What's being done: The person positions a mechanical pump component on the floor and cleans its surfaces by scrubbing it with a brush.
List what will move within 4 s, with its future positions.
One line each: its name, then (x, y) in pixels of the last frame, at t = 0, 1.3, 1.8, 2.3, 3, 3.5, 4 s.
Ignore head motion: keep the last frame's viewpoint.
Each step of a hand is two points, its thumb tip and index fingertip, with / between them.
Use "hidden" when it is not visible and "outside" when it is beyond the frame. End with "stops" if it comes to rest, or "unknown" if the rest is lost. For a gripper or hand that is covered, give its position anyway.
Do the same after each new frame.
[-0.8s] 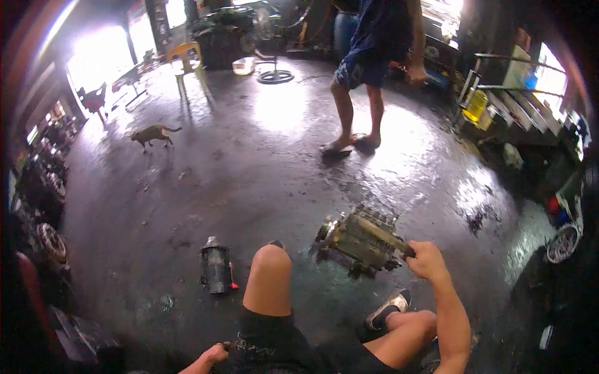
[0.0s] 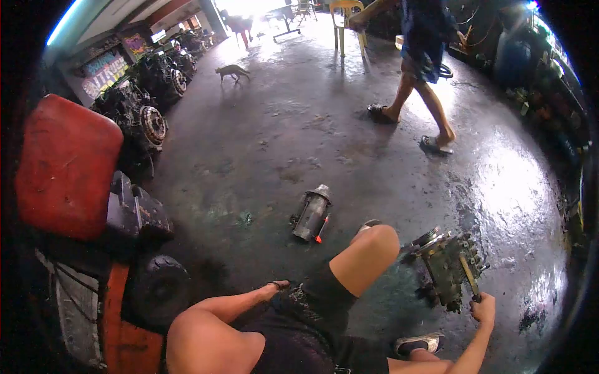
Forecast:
white vape with yellow-green tip: hidden hidden hidden (256, 295) (286, 291) (359, 371) outside
left hand: (286, 293)/(290, 287) (294, 285)/(296, 279) (287, 281)/(289, 279) (252, 294)/(252, 293) (272, 293)/(279, 280) (361, 361)/(376, 359) outside
right hand: (474, 301)/(476, 297) (477, 309)/(478, 308) (477, 310)/(479, 307) (474, 310)/(475, 306) (472, 308)/(474, 304) (471, 312)/(474, 309) (469, 313)/(472, 311)

